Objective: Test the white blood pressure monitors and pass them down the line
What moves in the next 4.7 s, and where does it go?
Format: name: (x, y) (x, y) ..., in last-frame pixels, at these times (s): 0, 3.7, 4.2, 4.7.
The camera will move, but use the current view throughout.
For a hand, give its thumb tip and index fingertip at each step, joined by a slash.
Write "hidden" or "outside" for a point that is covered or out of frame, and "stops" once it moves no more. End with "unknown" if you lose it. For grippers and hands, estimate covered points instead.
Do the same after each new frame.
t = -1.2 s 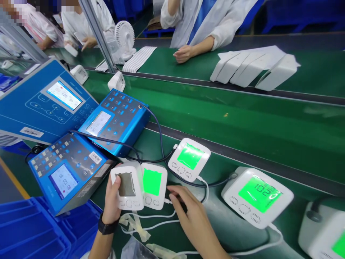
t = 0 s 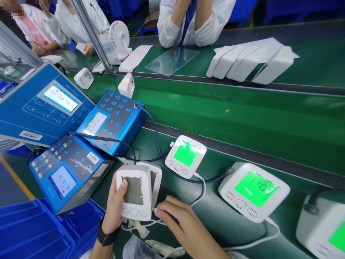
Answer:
white blood pressure monitor: (134, 192) (142, 184) hidden hidden
white blood pressure monitor: (154, 181) hidden (172, 83) (178, 101)
white blood pressure monitor: (127, 86) (127, 86) (127, 86) (225, 94)
right hand: (155, 208)/(156, 221) (145, 207)/(157, 166) unknown

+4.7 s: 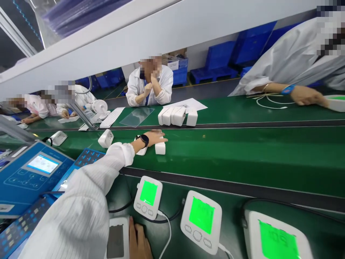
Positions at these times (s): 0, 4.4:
white blood pressure monitor: (160, 146) outside

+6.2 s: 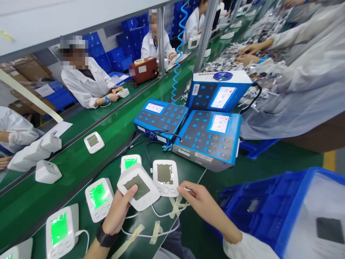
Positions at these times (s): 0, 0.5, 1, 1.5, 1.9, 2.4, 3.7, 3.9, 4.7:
white blood pressure monitor: (138, 187) (150, 194) (155, 195) (190, 179) (182, 176) (171, 180) (174, 170) (170, 170) (170, 169)
white blood pressure monitor: (47, 171) (47, 171) (47, 171) (47, 171) (47, 171) (47, 171) (47, 171) (47, 171) (61, 141)
white blood pressure monitor: (165, 177) (165, 177) (165, 177) (165, 177) (165, 177) hidden (76, 161) (76, 163) hidden
left hand: (136, 183)/(135, 174) (148, 182)/(149, 178) (151, 182)/(152, 176) (154, 163)/(155, 169) (156, 177)/(157, 182) (153, 165)/(157, 173) (80, 170)/(75, 154) (85, 153)/(81, 143) (83, 147)/(81, 144)
right hand: (177, 186)/(182, 200) (168, 203)/(175, 222) (171, 206)/(167, 206) (187, 190)/(186, 179) (179, 186)/(178, 180) (170, 191)/(171, 180) (173, 178)/(178, 165) (174, 176)/(177, 165) (174, 176)/(176, 162)

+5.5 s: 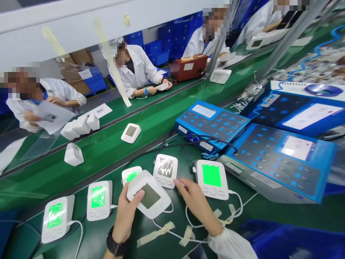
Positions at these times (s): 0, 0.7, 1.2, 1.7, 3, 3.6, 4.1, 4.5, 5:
white blood pressure monitor: (148, 194) (154, 192) (163, 193) (172, 176) (172, 179) (182, 175) (179, 176) (170, 172) (169, 171)
white blood pressure monitor: (165, 170) (165, 170) (165, 170) (165, 170) (165, 170) (165, 167) (118, 154) (110, 142) (122, 132)
white blood pressure monitor: (74, 154) (74, 154) (74, 154) (74, 154) (74, 154) (74, 154) (74, 154) (74, 154) (139, 117)
left hand: (142, 188)/(139, 180) (148, 177)/(147, 171) (156, 177)/(156, 168) (163, 153)/(157, 162) (162, 167)/(160, 173) (168, 170)/(164, 158) (120, 165)/(121, 145) (119, 140)/(120, 125) (135, 134)/(135, 125)
right hand: (175, 179)/(179, 192) (174, 210)/(184, 227) (170, 203)/(170, 186) (171, 186)/(174, 171) (171, 188)/(174, 172) (180, 182)/(180, 168) (177, 181)/(185, 170) (173, 175)/(182, 160) (173, 176)/(182, 160)

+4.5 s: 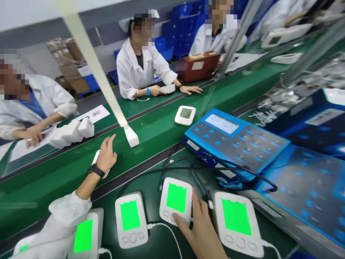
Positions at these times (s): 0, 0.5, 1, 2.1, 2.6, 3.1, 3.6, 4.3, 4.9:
white blood pressure monitor: (100, 163) (165, 136) stops
white blood pressure monitor: (131, 135) (131, 144) hidden (122, 250) (136, 247) (138, 224) (137, 221) (134, 230) (139, 239)
white blood pressure monitor: (131, 219) (131, 219) (131, 219) (131, 219) (131, 219) (131, 219) (131, 219) (131, 219) (119, 215)
left hand: (115, 152)/(117, 135) (132, 151)/(133, 138) unknown
right hand: (180, 208)/(191, 186) (179, 208)/(191, 186) (146, 228)/(144, 238) outside outside/(141, 231) (133, 254)/(138, 210) (133, 247)/(142, 211) (130, 252)/(138, 217) (134, 258)/(142, 220)

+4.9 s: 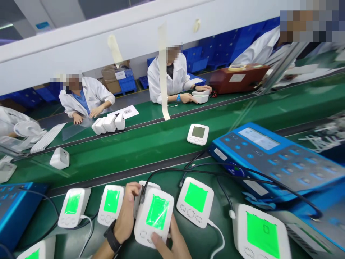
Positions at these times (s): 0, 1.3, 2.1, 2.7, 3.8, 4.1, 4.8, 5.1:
white blood pressure monitor: (155, 218) (150, 195) stops
white blood pressure monitor: (146, 189) (142, 144) stops
white blood pressure monitor: (60, 158) (76, 154) (51, 248) (89, 234) (100, 220) (103, 216) (93, 225) (102, 224)
left hand: (132, 192)/(142, 196) (74, 151)/(79, 149) (40, 248)/(43, 232) (83, 224)/(93, 217) (104, 199)/(109, 194) unknown
right hand: (153, 226)/(159, 204) (151, 205)/(159, 188) (118, 218)/(118, 224) (103, 239)/(104, 257) unknown

